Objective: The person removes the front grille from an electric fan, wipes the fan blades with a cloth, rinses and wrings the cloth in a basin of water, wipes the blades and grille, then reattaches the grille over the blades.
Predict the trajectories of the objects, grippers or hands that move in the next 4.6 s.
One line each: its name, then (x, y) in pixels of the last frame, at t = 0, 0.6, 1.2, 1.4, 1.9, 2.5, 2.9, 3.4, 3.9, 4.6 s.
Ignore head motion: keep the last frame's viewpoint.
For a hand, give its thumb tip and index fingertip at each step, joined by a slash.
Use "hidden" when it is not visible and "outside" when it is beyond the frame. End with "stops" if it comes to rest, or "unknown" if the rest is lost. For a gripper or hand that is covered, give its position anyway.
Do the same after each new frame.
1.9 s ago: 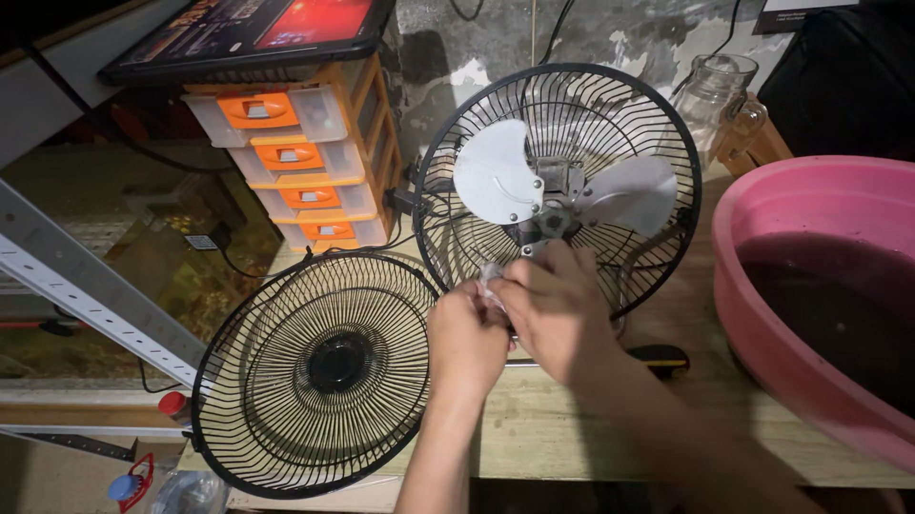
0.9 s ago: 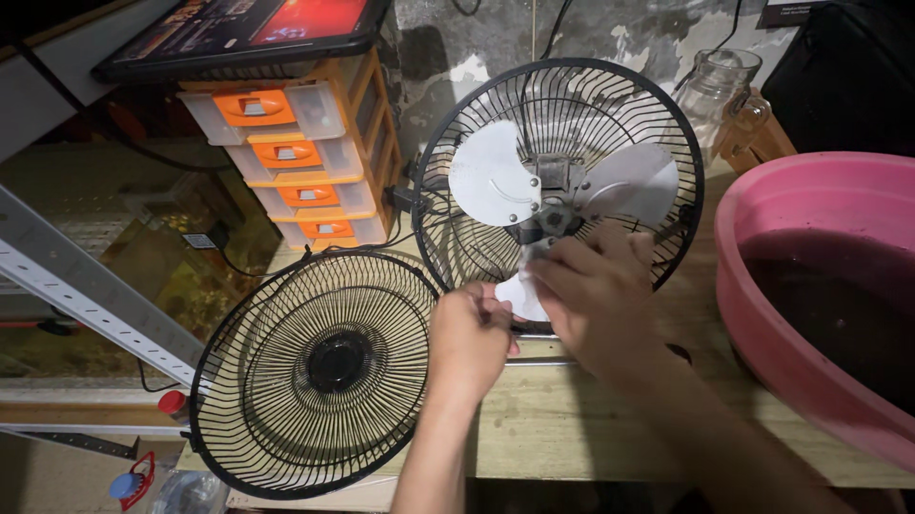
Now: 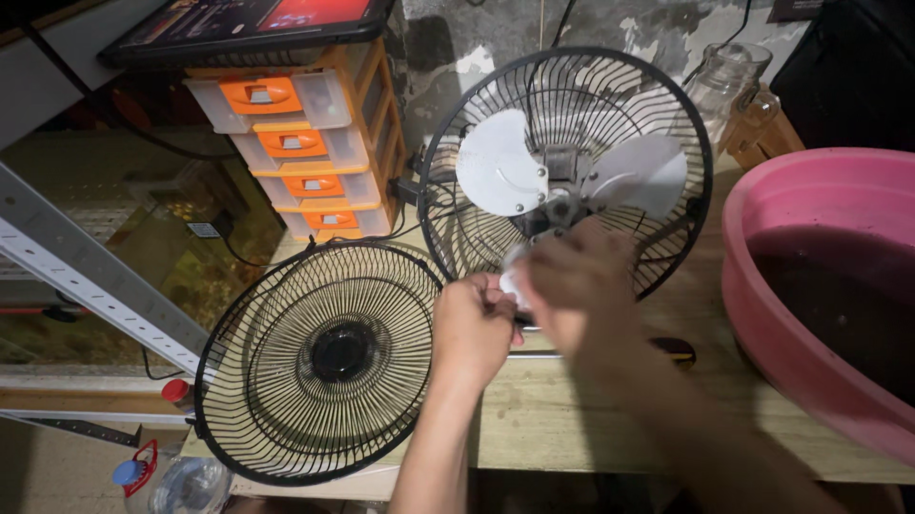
grey-white cleaning cloth: (518, 266) (551, 307) (595, 322) (582, 265) (556, 306) (542, 298) (573, 309) (506, 285) (510, 292) (546, 306)
left hand: (508, 297)/(517, 297) (498, 265)/(516, 304) (495, 279)/(502, 279) (488, 267)/(492, 277) (490, 265)/(494, 274) (496, 276)/(494, 281) (492, 276)/(490, 280) (477, 265)/(471, 267) (476, 267)/(472, 269) (488, 276)/(486, 276)
right hand: (514, 275)/(514, 271) (555, 315)/(542, 299) (612, 324)/(600, 306) (597, 278)/(594, 263) (561, 333)/(558, 318) (543, 324)/(537, 306) (576, 328)/(573, 312) (504, 332)/(503, 314) (513, 329)/(509, 311) (543, 332)/(539, 312)

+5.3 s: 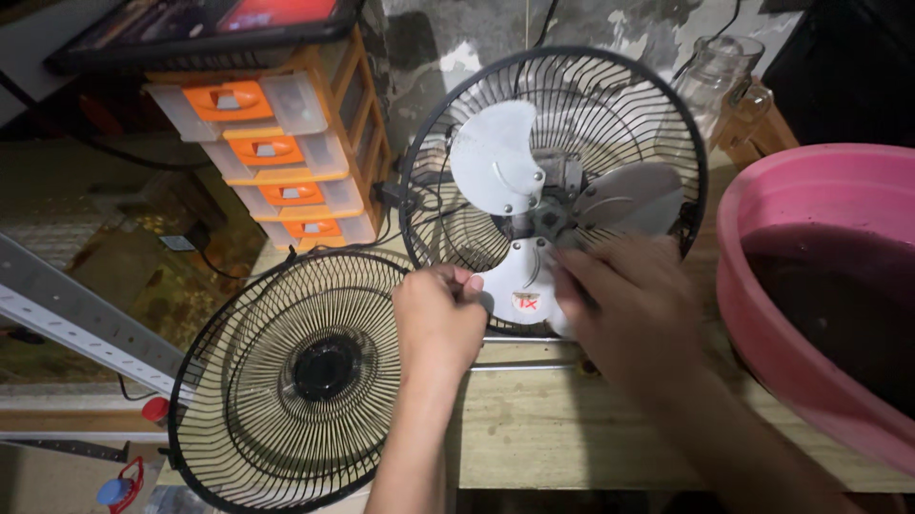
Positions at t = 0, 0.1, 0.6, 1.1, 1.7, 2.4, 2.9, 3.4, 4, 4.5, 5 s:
grey-white cleaning cloth: (555, 271) (543, 258) (519, 258) (496, 279) (517, 304) (514, 313) (510, 305) (535, 321) (578, 299) (590, 308) (555, 321)
left hand: (474, 283)/(470, 286) (470, 281)/(466, 284) (467, 276)/(464, 280) (466, 279)/(468, 280) (461, 271)/(458, 272) (474, 294)/(489, 295) (447, 254)/(493, 298) (453, 251)/(493, 301) (486, 293)/(478, 286) (570, 307)/(549, 279) (544, 285)/(530, 278)
right hand: (563, 283)/(564, 264) (548, 284)/(545, 261) (513, 292)/(510, 279) (496, 305)/(491, 297) (518, 325)/(509, 315) (528, 349)/(510, 322) (522, 333)/(504, 312) (542, 332)/(532, 315) (602, 287)/(607, 244) (625, 318)/(601, 238) (598, 330)/(625, 313)

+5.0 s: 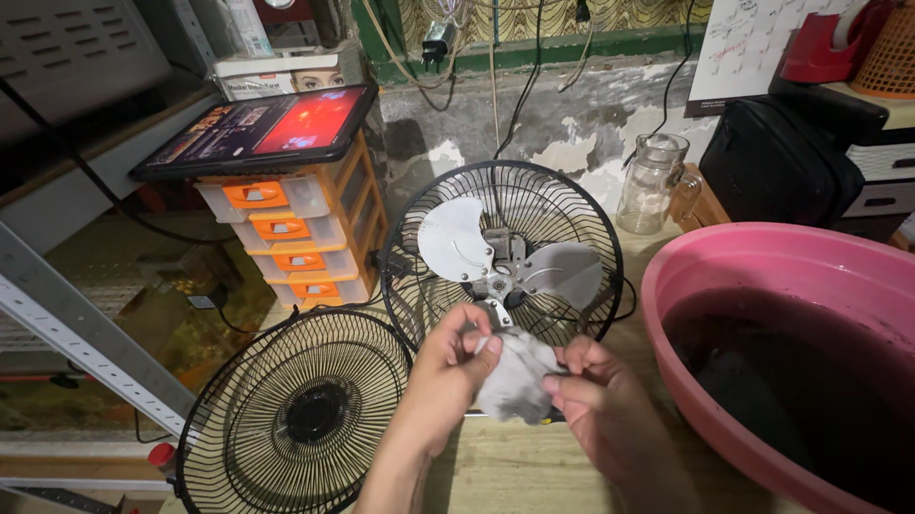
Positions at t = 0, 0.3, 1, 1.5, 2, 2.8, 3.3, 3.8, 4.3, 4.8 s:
grey-white cleaning cloth: (515, 376) (528, 384) (546, 352) (496, 370) (524, 363) (496, 372) (538, 369) (541, 357) (480, 374) (477, 376)
left hand: (504, 343)/(492, 337) (524, 372)/(522, 330) (478, 329)/(455, 314) (486, 339)/(451, 303) (491, 345)/(455, 306) (488, 344)/(454, 305) (483, 341)/(451, 300) (475, 343)/(448, 303) (472, 341)/(442, 301) (470, 339)/(417, 286)
right hand: (553, 384)/(577, 369) (538, 371)/(528, 363) (555, 342)/(554, 328) (548, 298)/(476, 324) (590, 301)/(503, 326) (554, 283)/(470, 324) (634, 310)/(531, 341) (615, 326)/(556, 317) (547, 280)/(457, 313) (558, 278)/(461, 323)

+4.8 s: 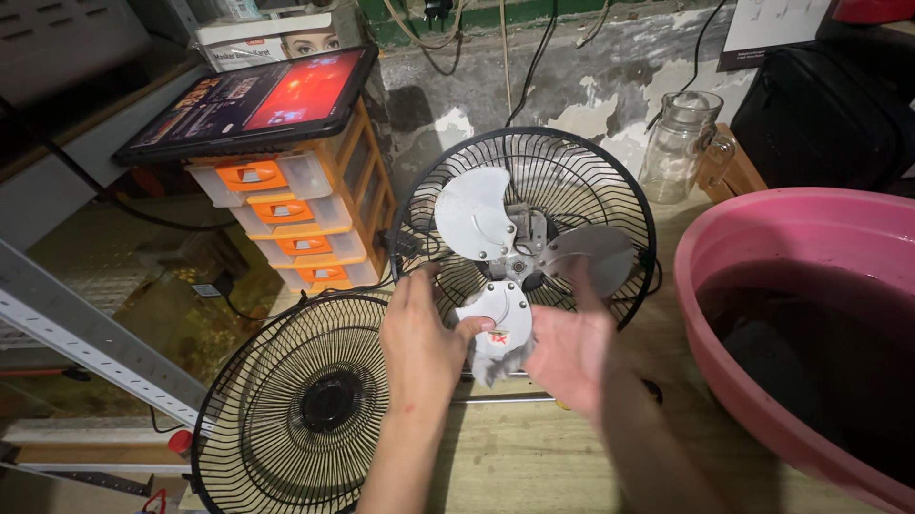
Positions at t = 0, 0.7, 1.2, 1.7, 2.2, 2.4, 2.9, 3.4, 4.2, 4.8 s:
grey-white cleaning cloth: (499, 363) (517, 357) (527, 349) (547, 342) (511, 355) (542, 351) (508, 352) (543, 357) (868, 235) (769, 334)
left hand: (491, 324)/(431, 269) (490, 320)/(453, 287) (499, 327)/(465, 300) (494, 325)/(457, 298) (492, 325)/(457, 294) (492, 323)/(456, 294) (487, 322)/(446, 290) (493, 324)/(452, 293) (775, 263)/(787, 252) (770, 292)/(763, 313)
right hand: (585, 257)/(480, 307) (601, 289)/(504, 312) (587, 257)/(499, 281) (612, 289)/(523, 305) (572, 278)/(492, 303) (612, 288)/(559, 327) (581, 269)/(483, 303) (614, 314)/(545, 311) (875, 225)/(821, 228) (778, 318)/(748, 307)

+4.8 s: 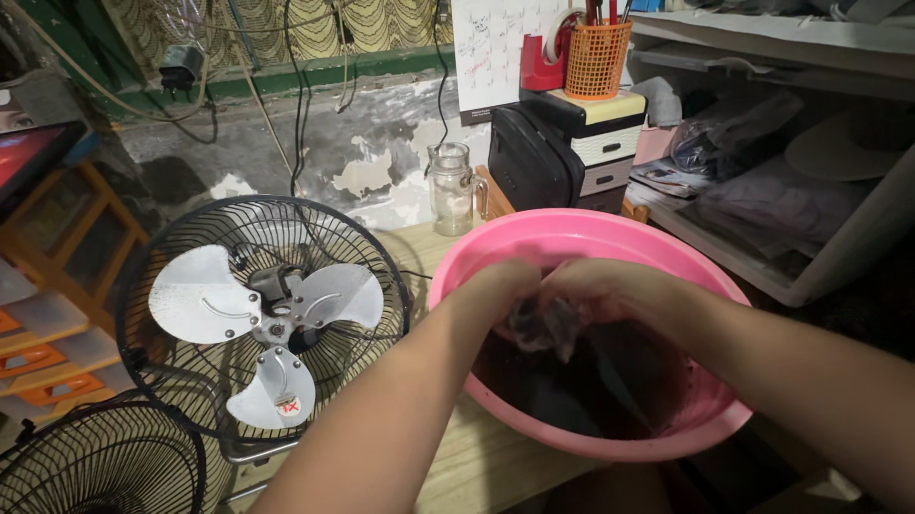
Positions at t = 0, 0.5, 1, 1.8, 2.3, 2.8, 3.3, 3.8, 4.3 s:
grey-white cleaning cloth: (546, 323) (545, 335) (561, 276) (589, 289) (575, 330) (577, 306) (562, 334) (570, 289) (583, 284)
left hand: (544, 289)/(546, 306) (533, 335)/(525, 341) (549, 221)/(552, 231) (568, 222)/(583, 244) (550, 325)/(546, 316) (561, 276)/(548, 272) (534, 325)/(531, 317) (553, 252)/(544, 256) (544, 252)/(533, 243)
right hand: (540, 309)/(523, 305) (554, 340)/(571, 339) (561, 230)/(556, 227) (575, 236)/(569, 252) (602, 327)/(620, 326) (580, 266)/(581, 272) (594, 325)/(612, 321) (589, 243)/(580, 238) (607, 247)/(604, 241)

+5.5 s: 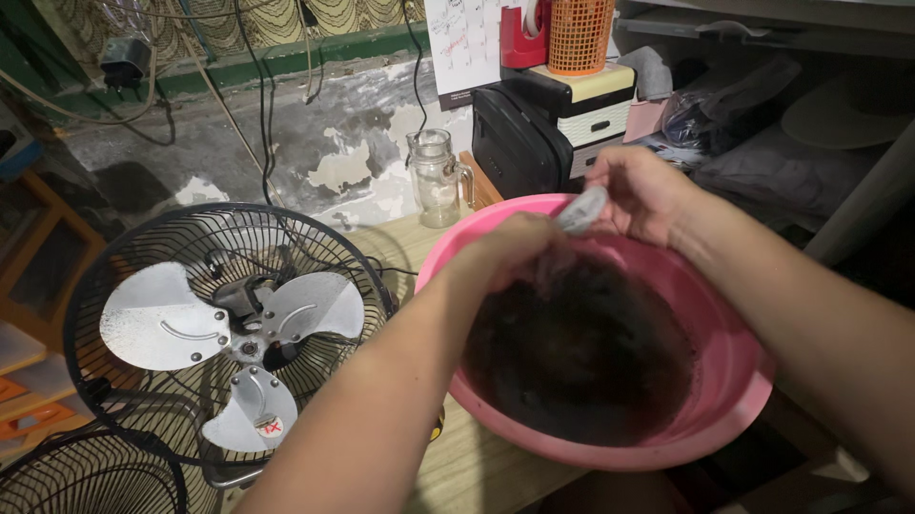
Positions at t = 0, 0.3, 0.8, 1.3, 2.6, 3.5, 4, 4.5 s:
grey-white cleaning cloth: (572, 226) (570, 242) (572, 246) (553, 261) (550, 247) (567, 228) (566, 236) (553, 267)
left hand: (566, 245)/(569, 253) (558, 214)/(570, 223) (568, 257)/(534, 224) (540, 248)/(544, 247) (531, 195)/(534, 237) (553, 200)/(557, 235) (544, 183)/(544, 219) (559, 224)/(572, 248)
right hand: (597, 173)/(596, 184) (584, 212)/(572, 249) (562, 213)/(566, 243) (556, 212)/(529, 257) (557, 226)/(558, 253) (570, 200)/(571, 222) (556, 206)/(540, 234) (563, 238)/(549, 247)

